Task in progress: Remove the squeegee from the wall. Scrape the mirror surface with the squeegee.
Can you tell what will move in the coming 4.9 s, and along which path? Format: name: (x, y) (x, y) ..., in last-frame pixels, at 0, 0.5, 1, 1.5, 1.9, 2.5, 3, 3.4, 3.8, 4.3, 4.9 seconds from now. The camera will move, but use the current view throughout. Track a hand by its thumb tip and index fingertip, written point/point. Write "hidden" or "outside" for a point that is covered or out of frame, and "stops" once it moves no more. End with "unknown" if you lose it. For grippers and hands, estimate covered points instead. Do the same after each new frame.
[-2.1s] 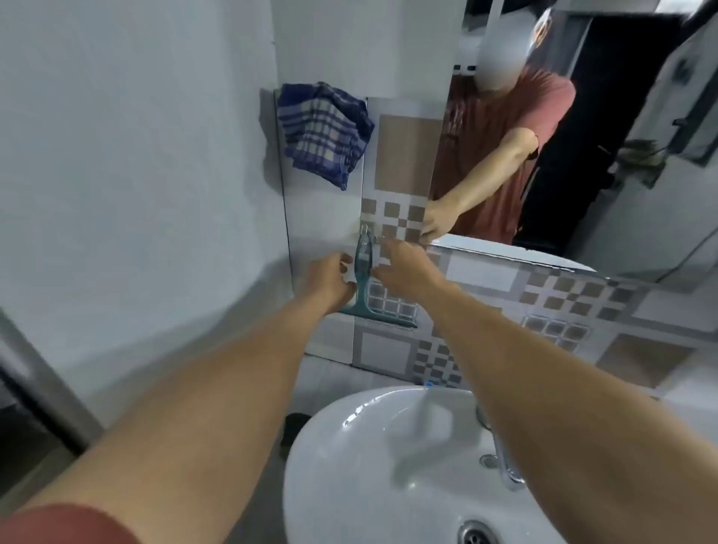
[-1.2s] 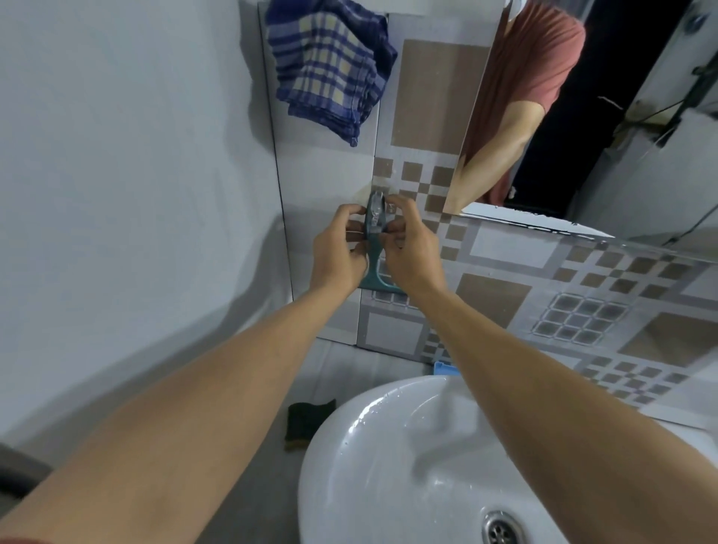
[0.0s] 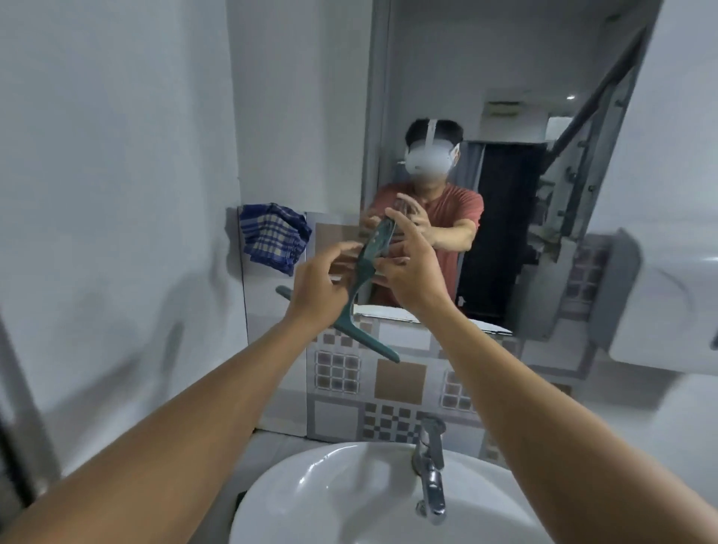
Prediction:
teal squeegee: (353, 294) (415, 261) (460, 182) (438, 102) (427, 44) (403, 40) (403, 46) (444, 40) (490, 35) (526, 39) (560, 40)
left hand: (364, 275)/(360, 248) (419, 264)/(436, 222) (447, 194)/(475, 167) (373, 182)/(368, 154) (400, 223)/(390, 176) (402, 224)/(393, 172) (404, 224)/(393, 172) (404, 227)/(394, 172) (404, 209)/(398, 161) (402, 193)/(402, 129) (401, 191)/(398, 130)
right hand: (376, 264)/(386, 211) (467, 244)/(504, 198) (481, 205)/(490, 174) (487, 126)/(495, 102) (468, 69)/(464, 33) (445, 52)/(434, 26) (444, 43)/(426, 22) (488, 48)/(475, 20) (530, 63)/(526, 28) (563, 71)/(556, 42) (598, 69)/(599, 41)

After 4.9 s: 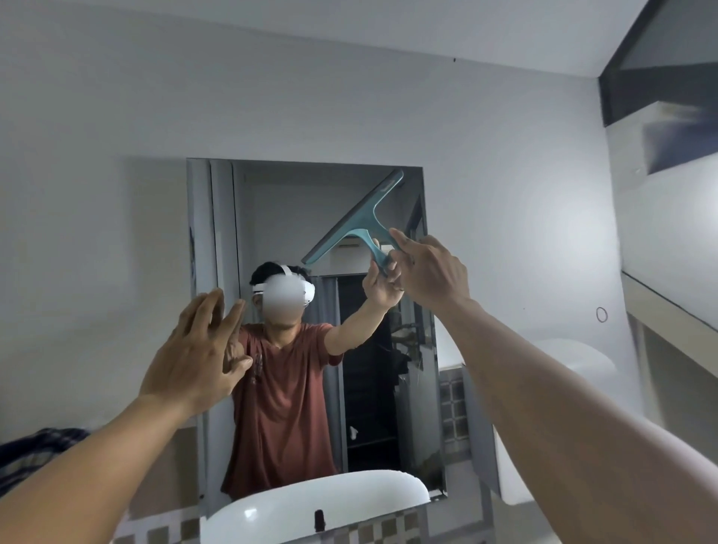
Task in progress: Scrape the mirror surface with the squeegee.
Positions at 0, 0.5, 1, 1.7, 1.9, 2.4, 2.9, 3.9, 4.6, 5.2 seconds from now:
teal squeegee: (367, 224) (377, 216) (393, 233) (358, 284) (343, 290) (288, 310) (272, 327) (343, 339) (387, 358) (365, 399)
left hand: (248, 370)/(235, 304) (248, 372)/(236, 305) (245, 368)/(233, 311) (230, 447)/(225, 384) (223, 455)/(217, 393) (211, 478)/(219, 415) (214, 487)/(209, 419) (212, 461)/(226, 392) (224, 444)/(225, 393) (225, 376)/(228, 326)
right hand: (401, 245)/(395, 224) (413, 238)/(406, 218) (412, 264)/(411, 242) (342, 313)/(367, 295) (319, 313)/(346, 303) (269, 349)/(297, 324) (276, 372)/(291, 337) (388, 360)/(370, 331) (410, 402)/(411, 369) (343, 442)/(372, 417)

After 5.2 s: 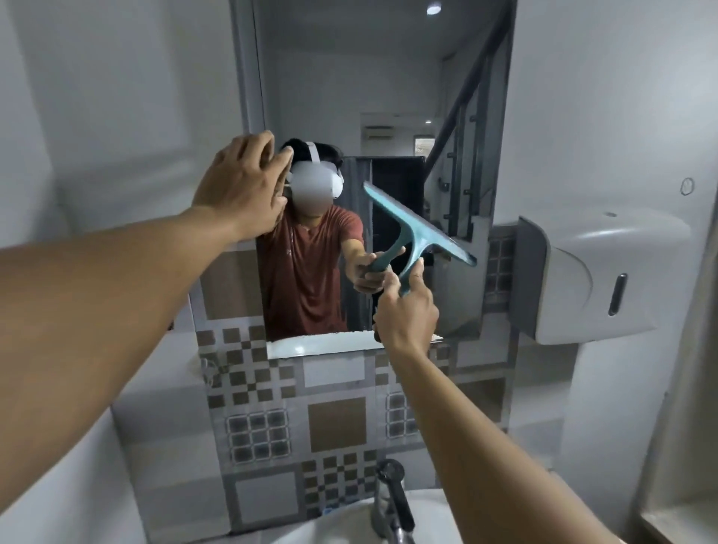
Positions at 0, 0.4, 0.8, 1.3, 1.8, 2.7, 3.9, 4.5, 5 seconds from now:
teal squeegee: (420, 236) (378, 256) (352, 258) (327, 262) (365, 278) (441, 266) (423, 320) (374, 341) (327, 358)
left hand: (281, 202)/(282, 149) (272, 195)/(280, 150) (272, 193)/(280, 149) (270, 194)/(279, 148) (297, 252)/(295, 200) (292, 276)/(294, 220) (280, 274)/(282, 218) (268, 260)/(276, 216) (266, 260)/(268, 214)
right hand: (395, 271)/(423, 256) (357, 295)/(384, 273) (338, 305)/(362, 274) (342, 311)/(348, 271) (408, 297)/(391, 265) (477, 298)/(470, 264) (399, 352)/(422, 337) (346, 375)/(371, 360) (302, 404)/(324, 379)

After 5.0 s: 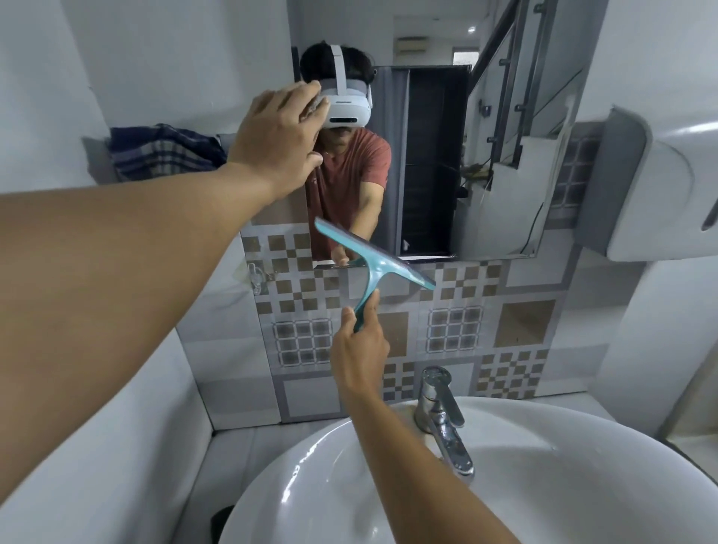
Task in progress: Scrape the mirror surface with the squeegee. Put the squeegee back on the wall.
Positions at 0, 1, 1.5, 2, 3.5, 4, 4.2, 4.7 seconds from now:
teal squeegee: (376, 267) (372, 314) (491, 365) (645, 398) (214, 365) (227, 317) (230, 316) (240, 320)
left hand: (314, 156)/(316, 100) (334, 211)/(341, 177) (439, 343)/(451, 316) (496, 324)/(482, 303) (238, 309)/(232, 260) (249, 295)/(243, 255) (250, 295)/(245, 256) (256, 316)/(249, 276)
right hand: (352, 310)/(372, 289) (396, 343)/(391, 339) (488, 356)/(475, 330) (547, 269)/(531, 197) (255, 286)/(243, 247) (268, 284)/(254, 246) (269, 285)/(254, 246) (273, 306)/(262, 266)

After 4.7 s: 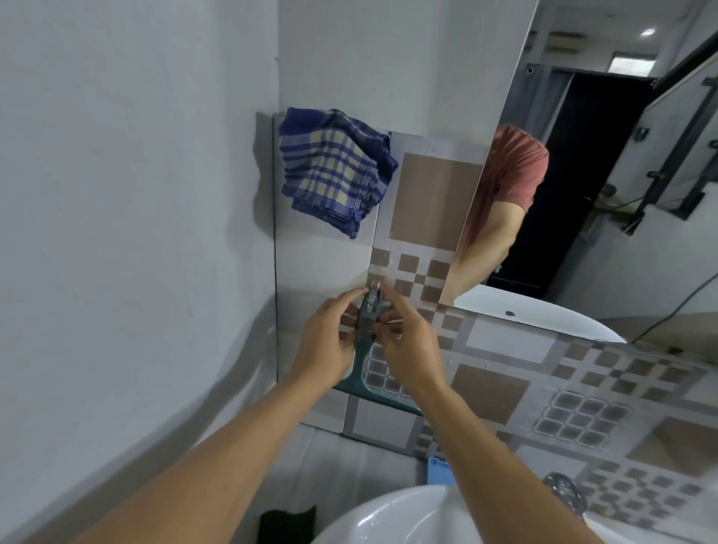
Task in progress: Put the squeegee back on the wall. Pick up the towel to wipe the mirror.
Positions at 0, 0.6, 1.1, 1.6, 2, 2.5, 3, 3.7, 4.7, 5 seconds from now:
teal squeegee: (361, 357) (365, 343) (398, 352) (398, 352) (398, 352) (398, 352) (398, 352) hidden hidden hidden
blue plaid towel: (335, 168) (335, 168) (335, 168) (346, 179) (355, 172) (572, 88) outside outside outside outside
left hand: (359, 334)/(365, 290) (357, 330)/(364, 282) (343, 274)/(348, 242) (311, 112)/(330, 69) (313, 92)/(329, 81) outside unknown
right hand: (380, 329)/(382, 283) (378, 329)/(383, 281) (400, 274)/(394, 257) (374, 132)/(381, 110) (405, 109)/(405, 113) outside unknown

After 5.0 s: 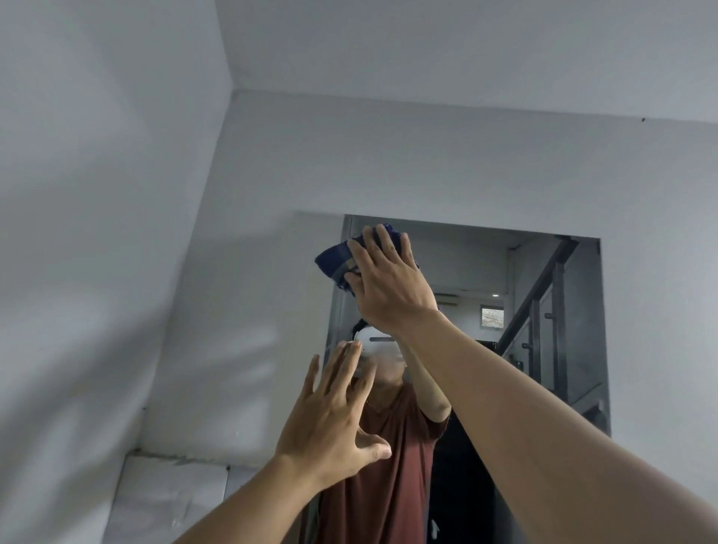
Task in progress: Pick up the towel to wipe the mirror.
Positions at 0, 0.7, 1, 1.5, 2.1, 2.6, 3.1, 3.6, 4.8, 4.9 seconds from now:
blue plaid towel: (353, 259) (363, 252) (398, 239) (409, 251) (476, 254) (549, 257) (574, 291) (550, 304) (368, 284) (365, 295)
left hand: (392, 451)/(368, 360) (393, 451)/(370, 358) (394, 453)/(370, 359) (394, 455)/(371, 360) (396, 460)/(371, 363) (396, 460)/(373, 361) (393, 453)/(368, 366) (371, 513)/(365, 397) (355, 534)/(352, 436) (357, 533)/(353, 434)
right hand: (354, 270)/(357, 240) (369, 257)/(362, 226) (401, 241)/(402, 211) (391, 262)/(389, 222) (465, 248)/(461, 217) (539, 245)/(539, 218) (570, 285)/(578, 261) (544, 302)/(552, 277) (336, 302)/(341, 252) (334, 316)/(337, 263)

